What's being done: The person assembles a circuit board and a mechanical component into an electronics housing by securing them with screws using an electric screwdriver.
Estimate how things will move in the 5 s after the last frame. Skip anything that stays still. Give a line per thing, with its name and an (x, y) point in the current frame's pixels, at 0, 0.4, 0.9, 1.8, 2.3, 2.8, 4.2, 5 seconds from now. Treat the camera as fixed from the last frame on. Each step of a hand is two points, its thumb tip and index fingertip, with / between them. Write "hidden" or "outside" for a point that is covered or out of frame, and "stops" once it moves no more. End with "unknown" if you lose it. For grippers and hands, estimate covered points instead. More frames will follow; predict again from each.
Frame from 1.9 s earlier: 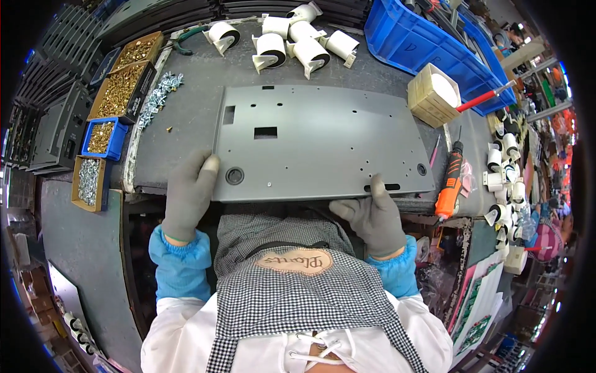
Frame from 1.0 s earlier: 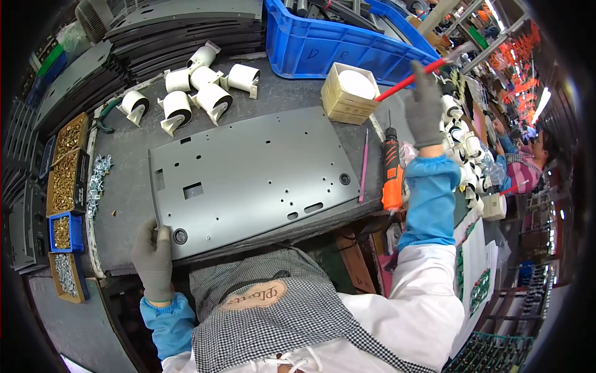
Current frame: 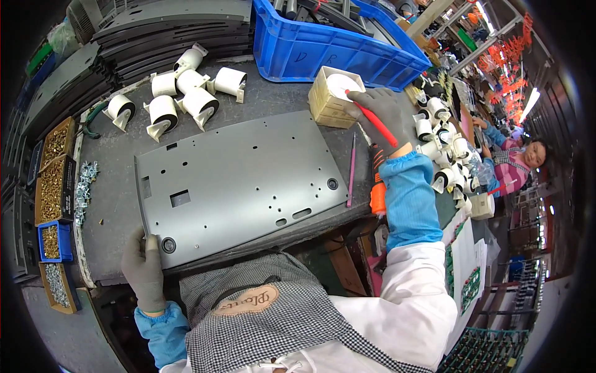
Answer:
red-handled paste brush: (372, 119) (382, 129) (264, 188) (284, 170) (249, 169) (271, 164) (316, 187) (287, 180)
right hand: (349, 111)/(352, 97) (364, 122)/(365, 104) (226, 211)/(230, 196) (242, 208)/(249, 201) (202, 215)/(208, 208) (226, 198)/(229, 192) (261, 206)/(248, 185) (243, 207)/(242, 205)

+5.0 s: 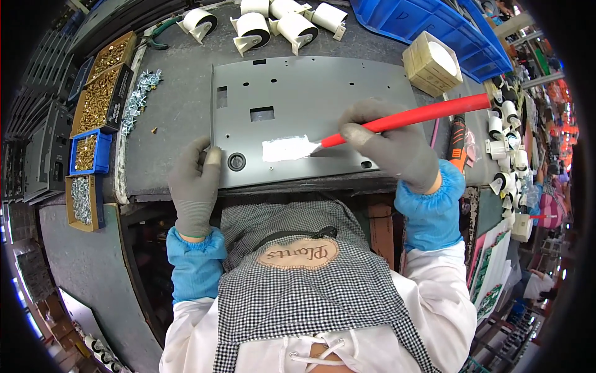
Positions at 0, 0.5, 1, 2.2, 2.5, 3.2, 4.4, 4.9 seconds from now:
red-handled paste brush: (400, 119) (370, 105) (500, 119) (467, 44) stops
pink rectangular pad: hidden hidden hidden hidden hidden (464, 155) (362, 154) (283, 149)
left hand: (213, 153)/(209, 141) (214, 154)/(210, 143) (208, 153)/(205, 142) (194, 150)/(190, 140) (195, 150)/(191, 141) (193, 150)/(190, 140) (215, 154)/(211, 141) (292, 193)/(264, 145)
right hand: (350, 133)/(344, 132) (319, 126)/(313, 127) (481, 111)/(476, 92) (482, 165)/(484, 161) (466, 159)/(471, 148) (469, 160)/(467, 155) (404, 154)/(399, 143) (311, 149)/(309, 143)

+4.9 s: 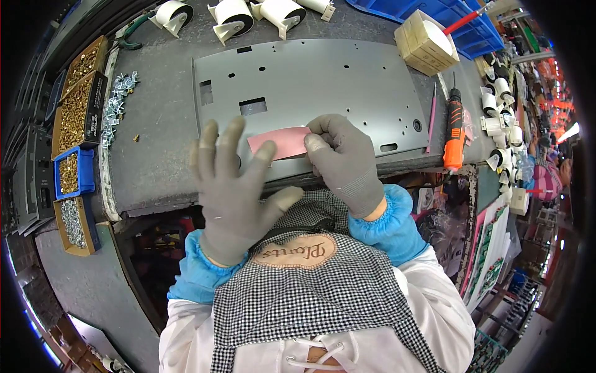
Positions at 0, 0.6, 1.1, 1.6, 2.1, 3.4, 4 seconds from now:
thin pink brush: (432, 118) (430, 132) (428, 142) (434, 139) (360, 111) (441, 120) (437, 121)
left hand: (296, 190)/(261, 142) (304, 184)/(279, 144) (291, 186)/(280, 145) (292, 186)/(264, 149) (294, 185)/(267, 150) (277, 174)/(249, 136) (329, 180)/(303, 129)
right hand: (312, 139)/(308, 134) (431, 114)/(435, 105) (430, 108)/(427, 93) (404, 131)/(399, 113) (317, 122)/(313, 128) (445, 127)/(439, 116) (501, 240)/(514, 232)

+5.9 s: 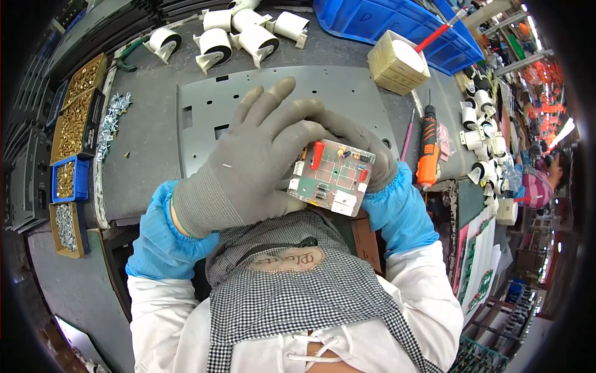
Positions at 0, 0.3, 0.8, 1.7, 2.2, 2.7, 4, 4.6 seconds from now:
small circuit board: (332, 177) (247, 124) (248, 169) stops
orange and black electric screwdriver: (428, 147) (428, 147) (428, 147) (428, 147) (428, 147) (434, 164) (497, 153) (441, 186)
small brass screw: hidden hidden hidden hidden hidden hidden (288, 172) (282, 182)
left hand: (301, 198)/(326, 130) (238, 167)/(224, 102) (243, 207)/(227, 145) (247, 208)/(229, 137) (79, 139)/(70, 132) (75, 181)/(70, 175) (264, 158)/(289, 176) (270, 171)/(291, 187)
right hand: (385, 163)/(301, 110) (315, 157)/(320, 67) (274, 195)/(265, 142) (279, 196)/(273, 142) (449, 161)/(444, 141) (438, 144)/(433, 132) (501, 150)/(501, 120) (481, 210)/(478, 117)

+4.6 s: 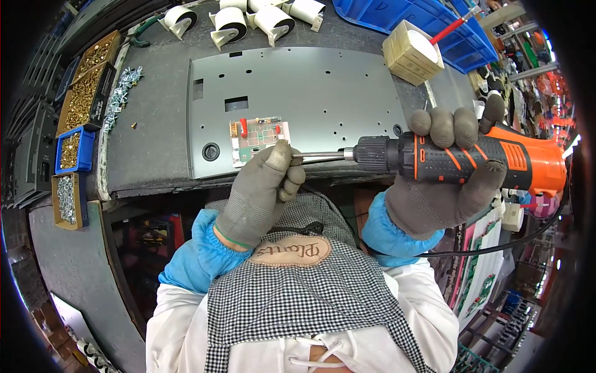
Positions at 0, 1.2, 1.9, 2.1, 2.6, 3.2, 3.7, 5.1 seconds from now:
small circuit board: (259, 141) (259, 141) (260, 141) (259, 142) (271, 152) (265, 144) stops
orange and black electric screwdriver: (461, 159) (378, 94) (313, 77) (308, 78) (212, 63) hidden hidden (398, 42)
small brass screw: (292, 155) (255, 140) (224, 154) (215, 157) hidden hidden hidden hidden
left hand: (280, 141)/(301, 161) (244, 150)/(208, 97) (251, 170)/(252, 96) (256, 171)/(254, 101) (262, 168)/(258, 119) (131, 105)/(121, 93) (112, 106)/(110, 103) (254, 139)/(255, 116)
right hand: (499, 192)/(496, 100) (445, 92)/(432, 46) (314, 88)/(359, 16) (287, 105)/(333, 9) (208, 144)/(203, 102) (482, 105)/(469, 32) (492, 116)/(470, 45) (412, 51)/(409, 20)

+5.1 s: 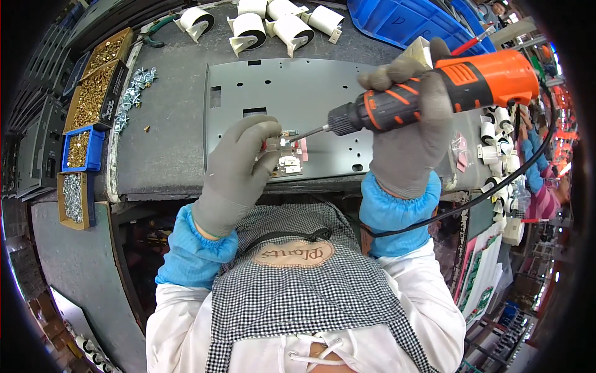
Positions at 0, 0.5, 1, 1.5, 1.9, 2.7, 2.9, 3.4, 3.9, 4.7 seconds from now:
orange and black electric screwdriver: (436, 93) (418, 82) (357, 43) (333, 41) (280, 26) (537, 208) (514, 208) (498, 202) (494, 192) (496, 195)
small silver screw: (284, 142) (274, 148) (272, 150) (273, 147) hidden hidden hidden hidden hidden hidden
white cylindrical component with bracket: (293, 32) (293, 32) (293, 32) (293, 32) (293, 32) (293, 32) (293, 32) (288, 35) (345, 99) (378, 141)
left hand: (273, 153)/(276, 131) (273, 153)/(275, 137) (275, 150)/(277, 141) (274, 151)/(277, 141) (271, 153)/(275, 136) (269, 142)/(271, 125) (293, 117)/(294, 87) (300, 44)/(276, 11) (344, 125)/(329, 66) (371, 162)/(385, 117)
right hand: (436, 85)/(432, 48) (358, 78)/(398, 30) (268, 81)/(311, 5) (249, 91)/(282, 38) (236, 105)/(254, 30) (515, 202)/(549, 161) (507, 198)/(521, 181) (497, 198)/(506, 182) (491, 186)/(501, 173) (495, 183)/(503, 174)

